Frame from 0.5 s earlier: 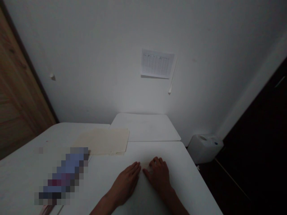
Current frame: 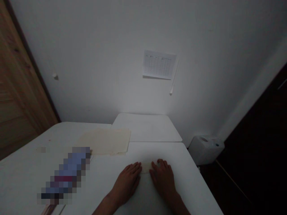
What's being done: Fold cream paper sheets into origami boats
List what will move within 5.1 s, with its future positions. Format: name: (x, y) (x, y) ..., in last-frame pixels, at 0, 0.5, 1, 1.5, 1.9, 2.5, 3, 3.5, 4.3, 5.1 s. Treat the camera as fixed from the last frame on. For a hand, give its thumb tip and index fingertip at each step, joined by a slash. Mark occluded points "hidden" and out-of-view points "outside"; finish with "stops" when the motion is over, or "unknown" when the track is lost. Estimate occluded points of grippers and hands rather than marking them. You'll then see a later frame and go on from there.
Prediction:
left hand: (138, 177)/(144, 168) (144, 172)/(142, 172) (140, 169)/(141, 171) (135, 163)/(137, 161) (136, 163)/(139, 168) (138, 166)/(140, 162) (132, 169)/(137, 162) (134, 163)/(138, 164) (136, 163)/(138, 163) (135, 163)/(137, 165)
right hand: (153, 170)/(152, 164) (157, 166)/(155, 162) (156, 166)/(154, 163) (155, 161)/(154, 163) (153, 164)/(152, 162) (148, 165)/(146, 165) (147, 164)/(145, 164) (147, 164)/(145, 163) (153, 161)/(150, 164) (155, 160)/(152, 162)

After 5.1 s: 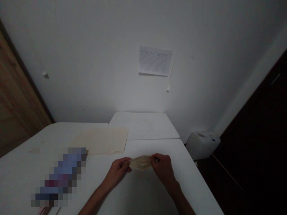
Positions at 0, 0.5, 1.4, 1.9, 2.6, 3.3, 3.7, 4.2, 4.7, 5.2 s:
cream paper origami boat: (141, 163) (141, 163) (140, 163) (135, 180) (144, 180) (143, 170) (145, 170) (143, 168) (142, 168) (141, 170)
left hand: (132, 161)/(134, 163) (133, 161)/(131, 168) (129, 163)/(129, 170) (143, 163)/(144, 165) (143, 162)/(142, 169) (142, 163)/(140, 171) (142, 164)/(141, 171) (142, 163)/(141, 166) (142, 163)/(141, 169) (138, 155)/(138, 155)
right hand: (152, 157)/(149, 160) (150, 159)/(148, 161) (152, 161)/(150, 163) (148, 161)/(145, 159) (146, 160)/(144, 163) (146, 159)/(145, 158) (148, 161)/(146, 163) (147, 163)/(146, 166) stops

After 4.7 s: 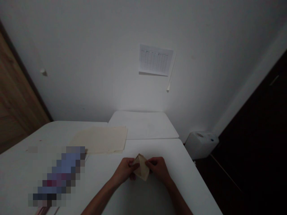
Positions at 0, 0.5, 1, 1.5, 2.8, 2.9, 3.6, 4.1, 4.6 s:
cream paper origami boat: (142, 167) (141, 169) (139, 160) (139, 160) (137, 157) (136, 157) (136, 157) (155, 145) (166, 141)
left hand: (142, 163)/(141, 168) (138, 154)/(138, 155) (131, 150)/(131, 152) (132, 152)/(132, 154) (136, 156)/(135, 163) (137, 155)/(135, 160) (137, 155)/(135, 159) (122, 150)/(121, 147) (119, 150)/(116, 144)
right hand: (146, 162)/(145, 165) (146, 162)/(144, 165) (147, 166)/(146, 167) (147, 164)/(147, 166) (146, 171)/(143, 175) (145, 172)/(143, 176) (144, 173)/(141, 177) (161, 157)/(159, 157) (170, 150)/(169, 148)

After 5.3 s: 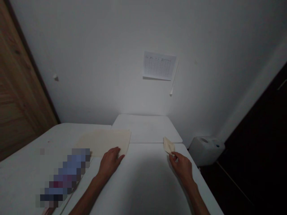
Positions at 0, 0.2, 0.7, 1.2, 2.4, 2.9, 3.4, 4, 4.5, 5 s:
flat cream paper sheet: (105, 143) (106, 143) (107, 144) (131, 159) (137, 164) (141, 167) (145, 171) (145, 177) (148, 183) (149, 184)
left hand: (123, 155)/(120, 150) (122, 153)/(120, 152) (122, 152)/(123, 150) (144, 175)/(148, 172) (123, 156)/(122, 160) (129, 159)/(128, 164) (134, 159)/(133, 166) (138, 162)/(129, 170) (139, 162)/(134, 169) (138, 162)/(136, 167)
right hand: (172, 156)/(171, 154) (168, 159)/(167, 157) (155, 162)/(153, 163) (150, 157)/(150, 158) (160, 154)/(157, 155) (155, 157)/(153, 152) (150, 166)/(155, 150) (145, 172)/(153, 150) (150, 165)/(153, 154) (149, 166)/(152, 154)

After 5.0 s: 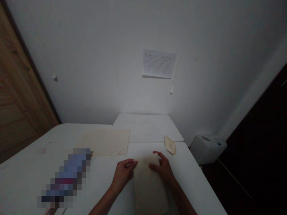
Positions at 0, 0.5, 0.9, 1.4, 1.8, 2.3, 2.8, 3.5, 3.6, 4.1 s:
left hand: (139, 161)/(137, 166) (138, 162)/(136, 166) (138, 161)/(137, 164) (138, 160)/(137, 164) (138, 161)/(137, 164) (137, 161)/(136, 165) (136, 161)/(136, 164) (135, 159)/(134, 162) stops
right hand: (150, 165)/(153, 153) (150, 166)/(153, 153) (150, 166)/(153, 153) (152, 163)/(154, 154) (155, 159)/(154, 160) (157, 157)/(156, 159) (157, 156)/(155, 159) (155, 159)/(154, 162) stops

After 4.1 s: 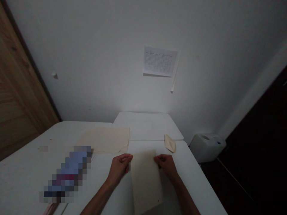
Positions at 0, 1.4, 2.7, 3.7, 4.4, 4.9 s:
flat cream paper sheet: (146, 180) (147, 168) (147, 160) (147, 157) (145, 155) (146, 152)
left hand: (133, 156)/(133, 159) (138, 160)/(135, 168) (138, 160)/(135, 167) (138, 160)/(135, 168) stops

